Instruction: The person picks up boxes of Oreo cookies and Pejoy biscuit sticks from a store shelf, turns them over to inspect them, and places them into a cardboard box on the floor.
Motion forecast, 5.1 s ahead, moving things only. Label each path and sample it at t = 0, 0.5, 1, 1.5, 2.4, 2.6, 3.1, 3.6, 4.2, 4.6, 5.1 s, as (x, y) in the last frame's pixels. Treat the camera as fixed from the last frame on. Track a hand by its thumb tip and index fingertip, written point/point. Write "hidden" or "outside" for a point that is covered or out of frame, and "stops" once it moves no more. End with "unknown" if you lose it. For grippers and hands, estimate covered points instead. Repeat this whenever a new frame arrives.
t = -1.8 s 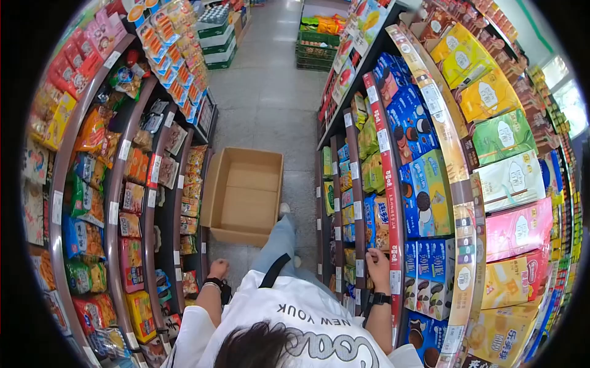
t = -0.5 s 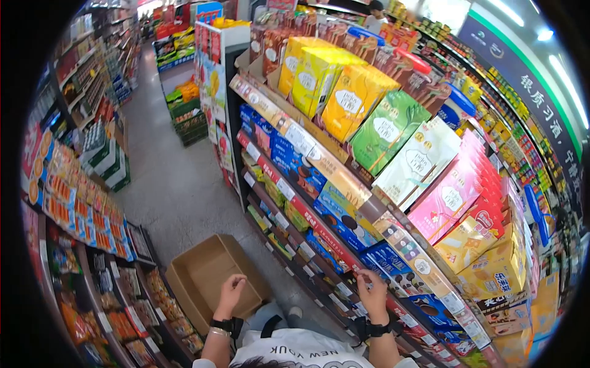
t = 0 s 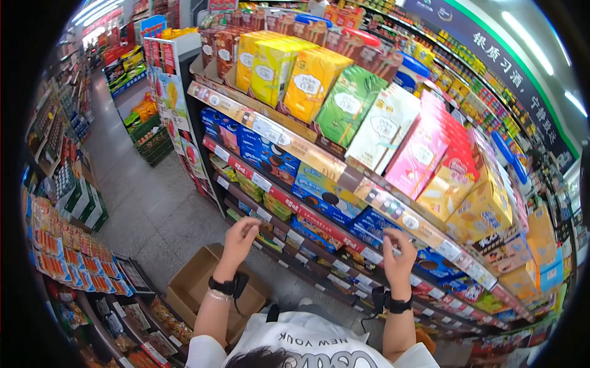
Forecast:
blue and white Oreo Thins box: (385, 225) (385, 225) (385, 225) (385, 225) (394, 230) (393, 231) (394, 231) (396, 229) (377, 243) (353, 267) (352, 305)
left hand: (256, 229)/(258, 225) (298, 207)/(301, 199) (327, 214)/(330, 206) (358, 231)/(362, 215) (370, 232)/(372, 210) (370, 232)/(371, 210) (368, 232)/(369, 209) (368, 230)/(370, 206) (354, 238)/(343, 218) (334, 254)/(330, 239) (338, 314)/(333, 279)
right hand: (388, 240)/(388, 233) (407, 250)/(410, 241) (404, 284)/(407, 280) (405, 270)/(417, 260) (405, 253)/(425, 247) (404, 254)/(425, 248) (406, 254)/(425, 248) (409, 253)/(429, 247) (394, 270)/(409, 267) (379, 289)/(399, 274) (380, 324)/(399, 303)

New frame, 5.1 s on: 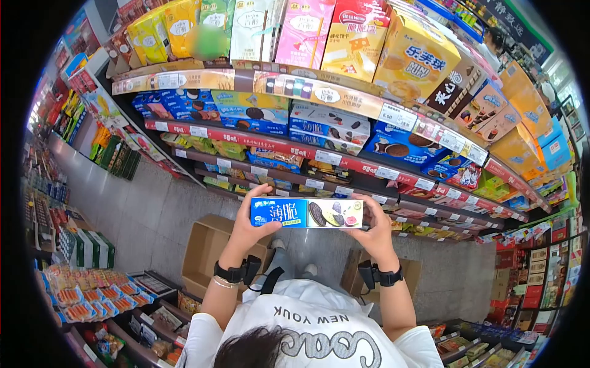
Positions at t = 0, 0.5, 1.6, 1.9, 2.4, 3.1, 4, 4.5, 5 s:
blue and white Oreo Thins box: (307, 213) (304, 255) (259, 270) (224, 266) (177, 276) (224, 271) (247, 265) (251, 264) (256, 259)
left hand: (281, 224)/(265, 187) (283, 271)/(263, 242) (209, 267)/(213, 247) (186, 265)/(188, 246) (152, 289)/(155, 275) (221, 280)/(223, 279) (246, 272)/(249, 274) (247, 273)/(250, 273) (252, 271)/(256, 269)
right hand: (344, 227)/(357, 195) (342, 262)/(350, 228) (309, 277)/(314, 242) (265, 271)/(266, 238) (197, 261)/(197, 238) (229, 268)/(221, 259) (250, 256)/(241, 252) (252, 259)/(254, 249) (256, 258)/(260, 249)

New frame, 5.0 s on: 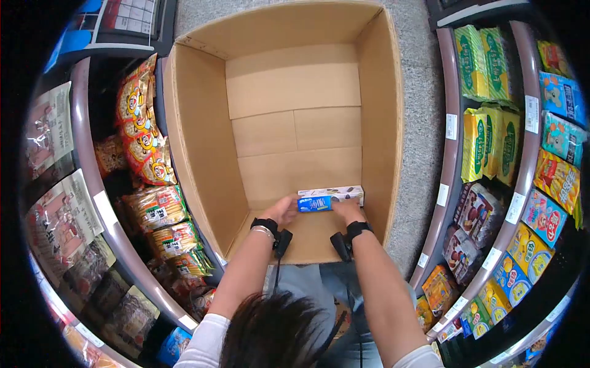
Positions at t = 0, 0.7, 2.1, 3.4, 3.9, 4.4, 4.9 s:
left hand: (297, 196)/(303, 201) outside unknown
right hand: (333, 204)/(354, 198) outside unknown

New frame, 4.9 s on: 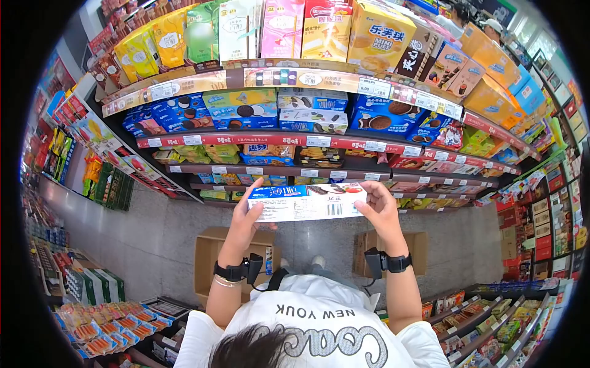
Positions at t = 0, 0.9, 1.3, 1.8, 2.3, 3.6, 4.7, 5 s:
blue and white Oreo Thins box with pink accents: (308, 202) (313, 193) (304, 196) (244, 224) (229, 270) (266, 261) hidden hidden
left hand: (260, 201)/(262, 181) (270, 199)/(273, 187) (253, 199)/(263, 188) (207, 243)/(206, 225) (221, 285)/(221, 282) (266, 272)/(271, 273) (212, 232)/(216, 228) (254, 186)/(257, 182)
right hand: (355, 202)/(361, 186) (350, 187)/(360, 169) (353, 188)/(356, 172) (289, 194)/(283, 197) (236, 251)/(233, 242) (267, 259)/(266, 249) (268, 196)/(268, 194) (319, 176)/(319, 172)

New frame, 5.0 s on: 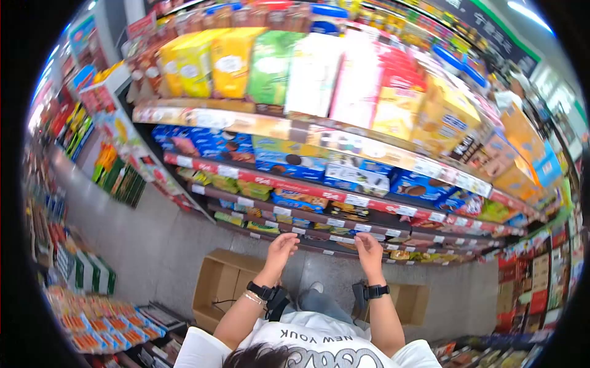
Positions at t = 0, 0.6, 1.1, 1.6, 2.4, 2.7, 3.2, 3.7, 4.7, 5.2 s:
blue and white Oreo Thins box: (356, 179) (356, 180) (359, 179) (354, 211) (334, 264) (346, 278) (353, 286) (348, 290) (248, 308) (261, 300)
left hand: (293, 240)/(296, 235) (337, 185)/(322, 174) (334, 187)/(325, 173) (325, 210)/(317, 196) (307, 261)/(298, 240) (311, 284)/(309, 252) (313, 278)/(313, 263) (306, 281)/(308, 276) (239, 324)/(235, 321) (254, 310)/(253, 312)
right hand: (358, 239)/(358, 235) (380, 195)/(388, 189) (380, 196)/(391, 187) (384, 222)/(392, 216) (365, 274)/(378, 261) (378, 287)/(389, 272) (389, 298)/(397, 277) (386, 293)/(390, 276) (257, 293)/(254, 284) (266, 289)/(262, 284)

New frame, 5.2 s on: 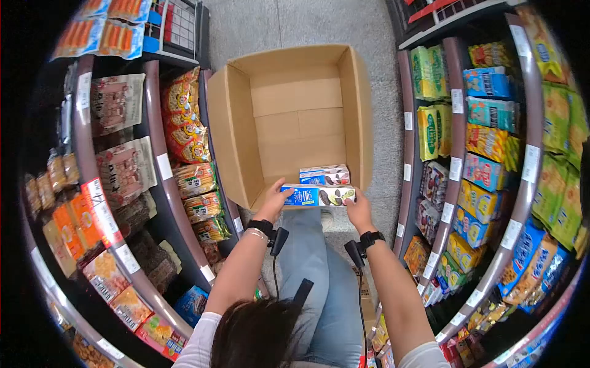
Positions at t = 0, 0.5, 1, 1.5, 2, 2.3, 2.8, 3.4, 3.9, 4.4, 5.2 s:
blue and white Oreo Thins box: (318, 196) (326, 180) (326, 182) (324, 182) (326, 186) (326, 186) (326, 186) (326, 186) (326, 186) hidden hidden
left hand: (292, 188)/(285, 180) (307, 173)/(300, 175) (309, 187)/(305, 183) (308, 187)/(302, 186) (284, 198)/(286, 197) (279, 259)/(287, 250) (446, 365)/(446, 356) unknown
right hand: (346, 200)/(353, 186) (324, 190)/(340, 184) (331, 183)/(347, 170) (329, 185)/(346, 177) (355, 217)/(355, 212) (411, 319)/(412, 309) outside unknown

